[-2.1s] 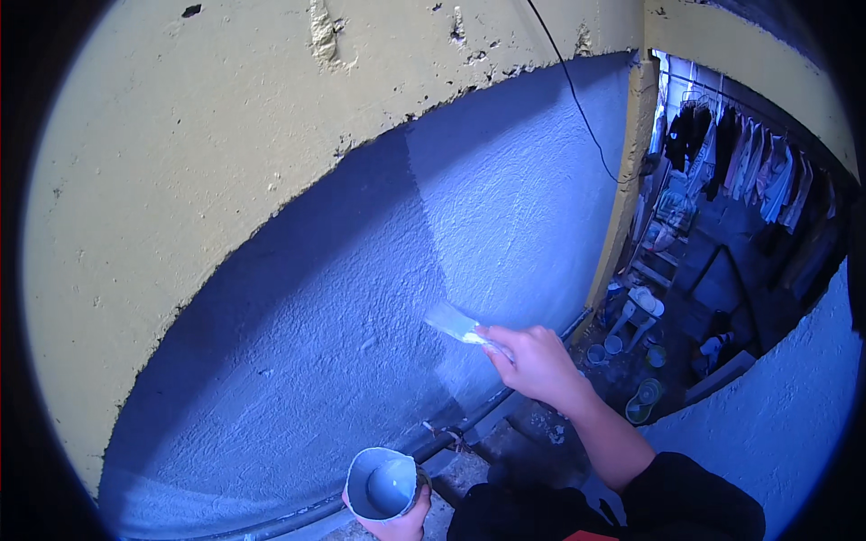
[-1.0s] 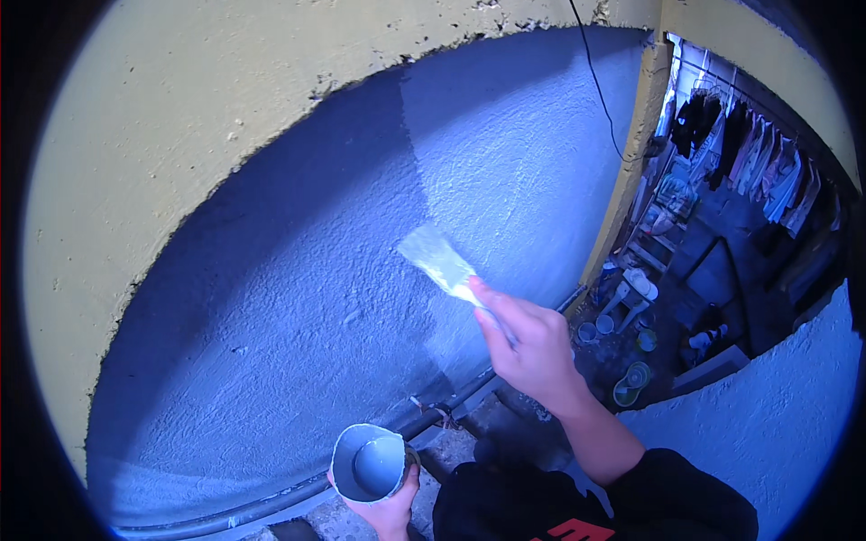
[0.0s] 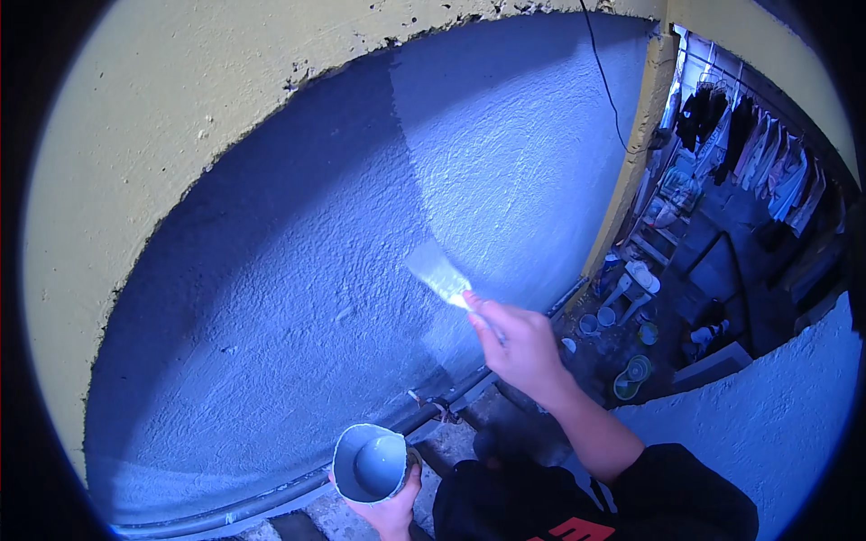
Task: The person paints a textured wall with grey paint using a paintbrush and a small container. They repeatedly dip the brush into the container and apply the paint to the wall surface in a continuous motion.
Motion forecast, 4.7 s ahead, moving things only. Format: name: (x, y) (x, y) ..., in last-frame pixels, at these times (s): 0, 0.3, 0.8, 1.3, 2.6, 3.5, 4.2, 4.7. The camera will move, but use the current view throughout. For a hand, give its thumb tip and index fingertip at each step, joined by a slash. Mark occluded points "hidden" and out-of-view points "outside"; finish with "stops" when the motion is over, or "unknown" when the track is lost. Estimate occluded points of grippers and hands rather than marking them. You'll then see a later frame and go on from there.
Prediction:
flat paintbrush: (455, 291) (464, 322) (466, 346) (456, 303) (446, 299) (435, 280) (454, 284) (463, 343)
right hand: (475, 321)/(466, 298) (483, 339)/(475, 322) (478, 355)/(474, 345) (474, 327)/(469, 316) (466, 320)/(465, 312) (450, 305)/(457, 276) (471, 319)/(476, 304) (471, 353)/(477, 344)

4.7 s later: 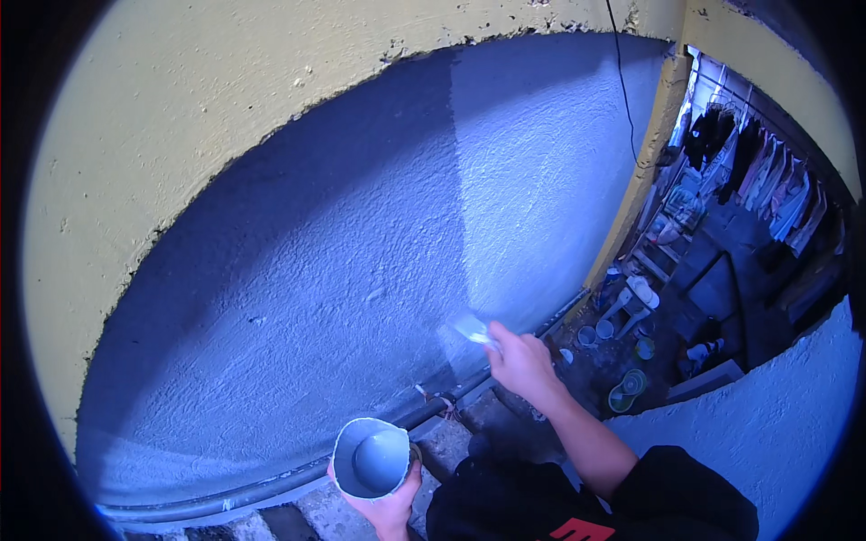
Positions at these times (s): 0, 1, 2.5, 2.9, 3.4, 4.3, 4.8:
flat paintbrush: (480, 335) (519, 153) (461, 238) (478, 326) (463, 268) (467, 313) (472, 340)
right hand: (488, 346)/(493, 338) (537, 187)/(542, 183) (481, 279)/(488, 264) (491, 339)/(495, 331) (481, 305)/(487, 288) (481, 333)/(486, 327) (486, 354)/(490, 350)

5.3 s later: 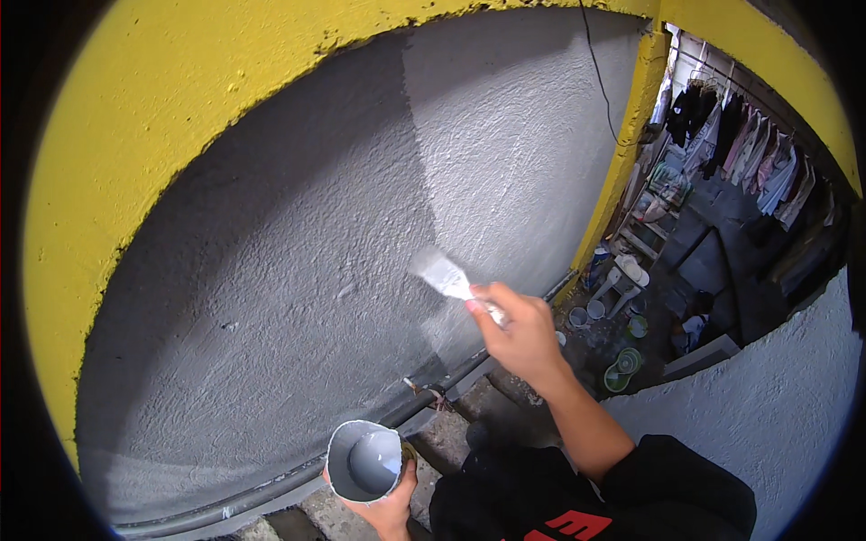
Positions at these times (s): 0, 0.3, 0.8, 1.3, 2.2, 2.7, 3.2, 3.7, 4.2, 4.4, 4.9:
flat paintbrush: (457, 285) (460, 306) (456, 300) (445, 315) (440, 136) (479, 377) (440, 434) (458, 417) (510, 399) (536, 391) (532, 365)
small paint container: (367, 463) (364, 465) (358, 469) (362, 467) (370, 461) (397, 459) (434, 449) (445, 435) (490, 413) (496, 402) (478, 395)
left hand: (409, 464)/(338, 452) (406, 467)/(334, 456) (400, 469)/(329, 460) (404, 466)/(335, 456) (414, 466)/(339, 450) (436, 465)/(363, 444) (447, 447)/(397, 429) (461, 441)/(414, 412) (505, 425)/(467, 390) (515, 415)/(478, 385) (509, 396)/(462, 390)
right hand: (475, 306)/(478, 292) (476, 324)/(477, 311) (469, 309)/(474, 303) (457, 330)/(461, 320) (464, 172)/(470, 163) (526, 390)/(514, 359) (473, 437)/(484, 424) (485, 423)/(492, 412) (526, 407)/(523, 390) (553, 400)/(552, 382) (550, 376)/(548, 360)

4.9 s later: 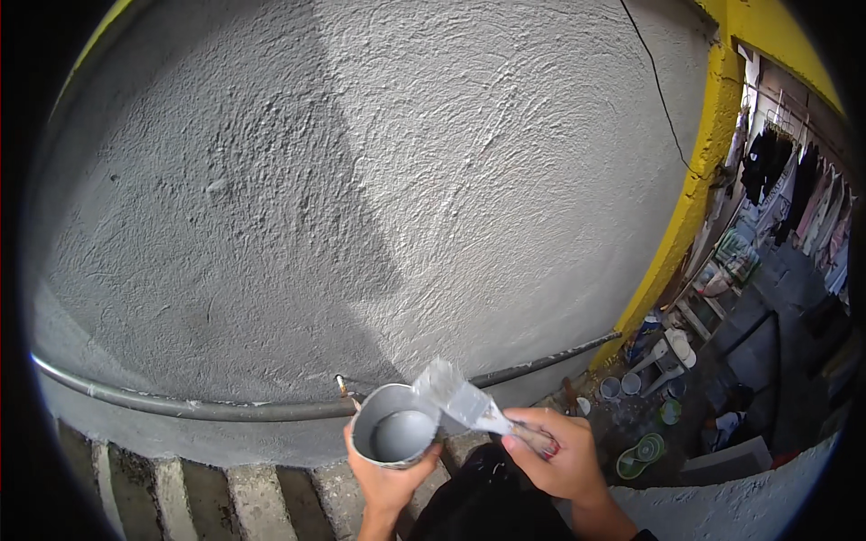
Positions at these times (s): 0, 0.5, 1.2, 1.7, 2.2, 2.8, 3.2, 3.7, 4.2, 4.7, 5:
flat paintbrush: (483, 413) (407, 358) (413, 367) (390, 333) (419, 379) (417, 319) (432, 359) (411, 322) (419, 347) (420, 326) (426, 331)
small paint container: (395, 426) (315, 420) (319, 436) (293, 438) (280, 435) (282, 440) (279, 438) (280, 419) (284, 414) (291, 425) (295, 430)
left hand: (441, 446)/(377, 409) (358, 434)/(296, 410) (362, 447)/(289, 420) (331, 446)/(282, 416) (300, 446)/(269, 423) (304, 449)/(273, 425) (302, 447)/(267, 421) (299, 429)/(259, 410) (310, 426)/(270, 405) (328, 441)/(284, 411) (327, 442)/(286, 414)
right hand: (506, 439)/(510, 413) (421, 383)/(424, 357) (425, 387)/(425, 366) (405, 371)/(405, 344) (432, 403)/(430, 386) (428, 357)/(426, 328) (444, 384)/(442, 369) (425, 352)/(425, 317) (428, 376)/(429, 354) (430, 356)/(430, 327) (436, 362)/(436, 334)

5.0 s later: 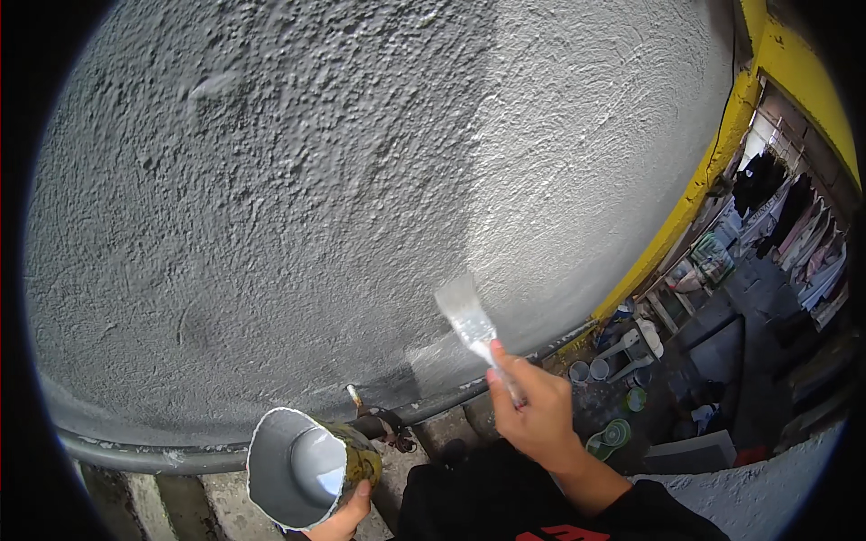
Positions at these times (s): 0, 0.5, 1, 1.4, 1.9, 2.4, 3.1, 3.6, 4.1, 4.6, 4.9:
flat paintbrush: (479, 338) (464, 341) (466, 340) (448, 328) (438, 365) (467, 359) (465, 376) (456, 351) (438, 388) (437, 364) (433, 387)
right hand: (492, 374)/(495, 342) (482, 377)/(478, 348) (479, 369)/(481, 338) (465, 371)/(467, 338) (453, 401)/(450, 374) (478, 379)/(476, 361) (476, 396)/(476, 382) (468, 388)/(469, 368) (448, 408)/(446, 397) (448, 398)/(448, 381) (445, 409)/(445, 399)

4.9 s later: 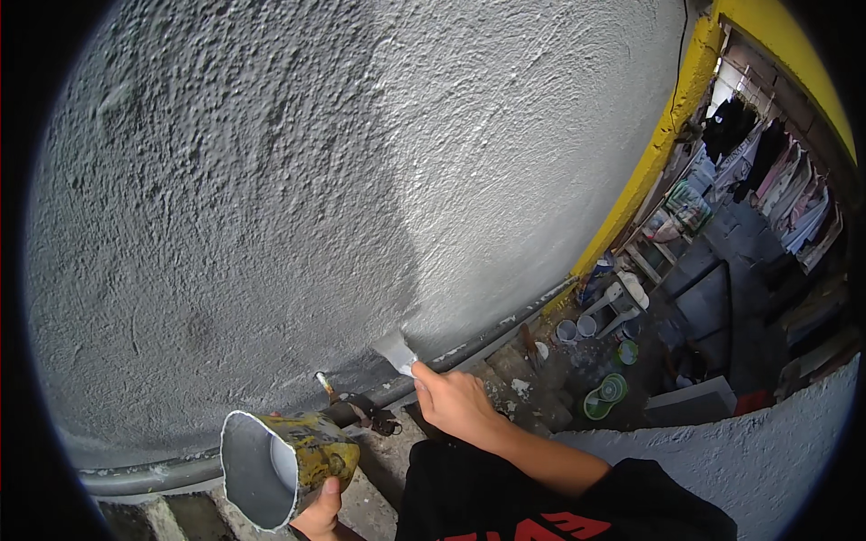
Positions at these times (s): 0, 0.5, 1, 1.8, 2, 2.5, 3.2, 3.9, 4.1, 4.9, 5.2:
flat paintbrush: (407, 362) (420, 340) (461, 425) (468, 425) (474, 422) (415, 355) (427, 334) (434, 305) (412, 330) (438, 296) (434, 322)
small paint container: (284, 467) (352, 467) (425, 441) (444, 435) (415, 438) (352, 458) (349, 461) (343, 465) (334, 469) stops
left hand: (332, 480)/(269, 439) (404, 475)/(312, 437) (437, 444)/(381, 411) (460, 446)/(402, 408) (450, 458)/(372, 414) (404, 467)/(318, 437) (400, 470)/(320, 443) (394, 474)/(314, 449) (387, 476)/(301, 455) (387, 467)/(320, 440) (385, 469)/(315, 444)
right hand: (423, 385)/(421, 374) (450, 371)/(454, 351) (504, 437)/(510, 421) (498, 439)/(485, 416) (511, 431)/(498, 406) (430, 376)/(435, 365) (442, 363)/(446, 345) (452, 343)/(459, 323) (433, 357)/(436, 337) (462, 326)/(469, 309) (451, 344)/(459, 337)

